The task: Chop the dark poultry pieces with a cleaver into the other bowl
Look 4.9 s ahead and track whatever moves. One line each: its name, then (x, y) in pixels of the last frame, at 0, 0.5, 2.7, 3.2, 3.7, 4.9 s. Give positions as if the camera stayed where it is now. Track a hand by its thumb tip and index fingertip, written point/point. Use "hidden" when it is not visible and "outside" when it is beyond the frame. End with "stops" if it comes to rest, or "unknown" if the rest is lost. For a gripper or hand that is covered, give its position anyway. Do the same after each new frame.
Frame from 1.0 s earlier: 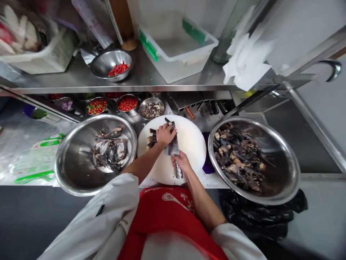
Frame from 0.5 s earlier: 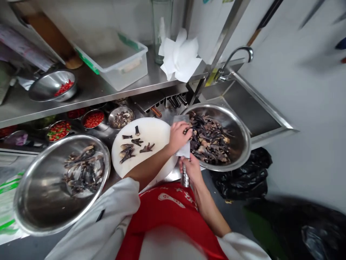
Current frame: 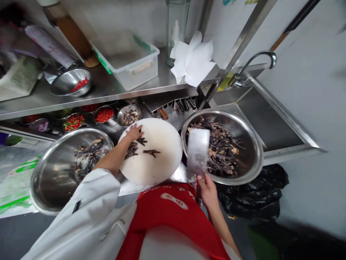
steel cleaver: (198, 154) (155, 153) (155, 152) (154, 152) (157, 155) (165, 151)
left hand: (144, 132)/(142, 126) (140, 148)/(136, 142) (114, 153)/(109, 151) unknown
right hand: (197, 175)/(196, 179) (157, 166)/(160, 166) (158, 164)/(160, 164) (158, 166)/(158, 164) (163, 168)/(162, 166) (176, 171)/(171, 163)

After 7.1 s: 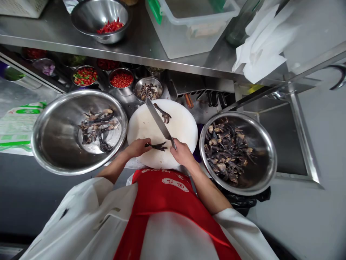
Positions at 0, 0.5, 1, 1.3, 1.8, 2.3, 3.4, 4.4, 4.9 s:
steel cleaver: (161, 123) (164, 129) (166, 147) (163, 139) (165, 140) (167, 144) (154, 114) (145, 123) (146, 130)
dark chicken foot: (156, 147) (147, 132) (147, 133) (148, 132) (149, 132) (148, 132) (151, 141) (152, 137) (154, 137)
left hand: (152, 148)/(151, 147) (144, 142)/(145, 136) (153, 145)/(154, 142) (153, 145)/(155, 142) (154, 145)/(155, 142) (152, 143)/(151, 140) (151, 150)/(151, 149) stops
right hand: (171, 147)/(168, 142) (174, 148)/(171, 146) (178, 167)/(174, 162) (175, 164)/(172, 156) (174, 165)/(172, 158) (177, 166)/(174, 162) (160, 151)/(158, 143) (158, 151)/(156, 143) (159, 153)/(156, 147)

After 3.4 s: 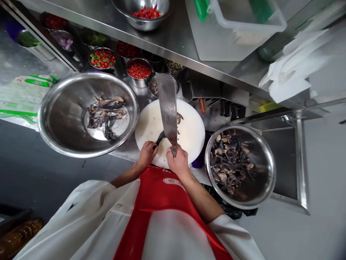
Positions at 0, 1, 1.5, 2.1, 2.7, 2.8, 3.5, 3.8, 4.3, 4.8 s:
steel cleaver: (169, 112) (158, 120) (156, 126) (162, 129) (191, 147) (192, 145) (194, 143) (180, 134) (174, 123) (169, 124)
dark chicken foot: (159, 139) (162, 135) (163, 135) (176, 139) (177, 134) (177, 128) hidden hidden hidden hidden
dark chicken foot: (179, 117) (179, 117) (179, 117) (179, 117) (179, 117) (179, 117) (171, 115) (160, 134) (164, 139) (164, 138)
left hand: (157, 148)/(157, 146) (156, 147)/(156, 146) (157, 147)/(157, 146) (159, 148)/(160, 143) (175, 138)/(174, 135) (181, 128)/(179, 127) (165, 117)/(164, 115) (159, 140)/(158, 136) (160, 141)/(161, 147) (161, 141)/(162, 147)
right hand: (168, 150)/(166, 141) (166, 150)/(164, 141) (166, 152)/(163, 145) (171, 155)/(168, 149) (188, 169)/(185, 165) (188, 167)/(185, 163) (190, 166)/(187, 161) (180, 160)/(178, 154) (177, 149)/(176, 140) (173, 148)/(172, 144)

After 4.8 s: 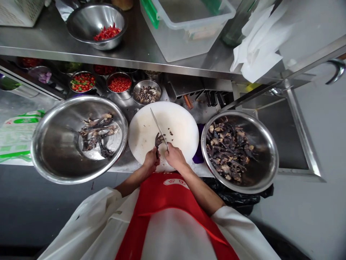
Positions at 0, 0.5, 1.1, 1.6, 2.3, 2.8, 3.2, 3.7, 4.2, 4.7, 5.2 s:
steel cleaver: (159, 128) (160, 127) (159, 125) (170, 127) (170, 123) (173, 146) (173, 145) (172, 142) (172, 145) (168, 146) (177, 142)
dark chicken foot: (158, 142) (158, 141) (158, 141) (155, 142) (151, 129) (159, 135) (158, 135) (157, 134) (157, 135) (156, 135) (149, 135)
left hand: (155, 146)/(158, 152) (155, 147)/(158, 152) (160, 148)/(159, 153) (151, 145)/(149, 145) (152, 142)/(154, 136) (157, 143)/(158, 140) (158, 132)/(157, 129) (155, 132)/(155, 131) (155, 132)/(155, 131) (155, 132)/(154, 131) (152, 140)/(148, 135)
right hand: (168, 151)/(166, 147) (167, 149)/(165, 146) (166, 149)/(165, 147) (177, 149)/(175, 144) (176, 147)/(174, 144) (184, 168)/(181, 166) (184, 168)/(181, 165) (181, 168)/(178, 162) (181, 169)/(178, 167) (178, 168)/(176, 167) (182, 167)/(180, 161)

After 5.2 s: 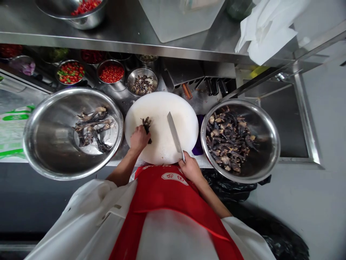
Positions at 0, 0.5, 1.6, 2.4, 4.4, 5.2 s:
steel cleaver: (175, 135) (171, 138) (146, 126) (145, 126) (189, 144) (191, 142)
dark chicken foot: (146, 129) (149, 131) (153, 133) (154, 133) hidden hidden
left hand: (149, 134)/(145, 129) (148, 142)/(148, 138) (152, 148)/(153, 146) (153, 146)/(153, 145) (205, 108)/(207, 109) unknown
right hand: (181, 160)/(179, 153) (179, 164)/(177, 151) (160, 148)/(157, 141) (160, 147)/(156, 139) (193, 164)/(191, 154) (193, 162)/(192, 152)

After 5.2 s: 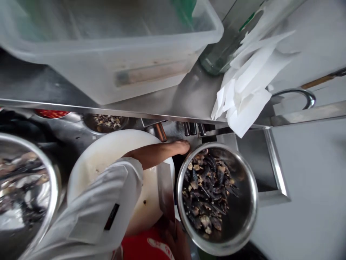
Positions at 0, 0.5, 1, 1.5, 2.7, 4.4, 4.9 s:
steel cleaver: (167, 194) (163, 195) (164, 192) (163, 195) (123, 163) (134, 205) (136, 205)
small claw trimmings: (138, 179) (138, 179) (138, 179) (138, 179) (112, 118) hidden hidden
right hand: (167, 231)/(167, 210) (166, 233)/(162, 217) (165, 230)/(163, 217) (165, 240)/(163, 223) (126, 203)/(127, 188) (128, 245)/(136, 228) (128, 244)/(137, 225)

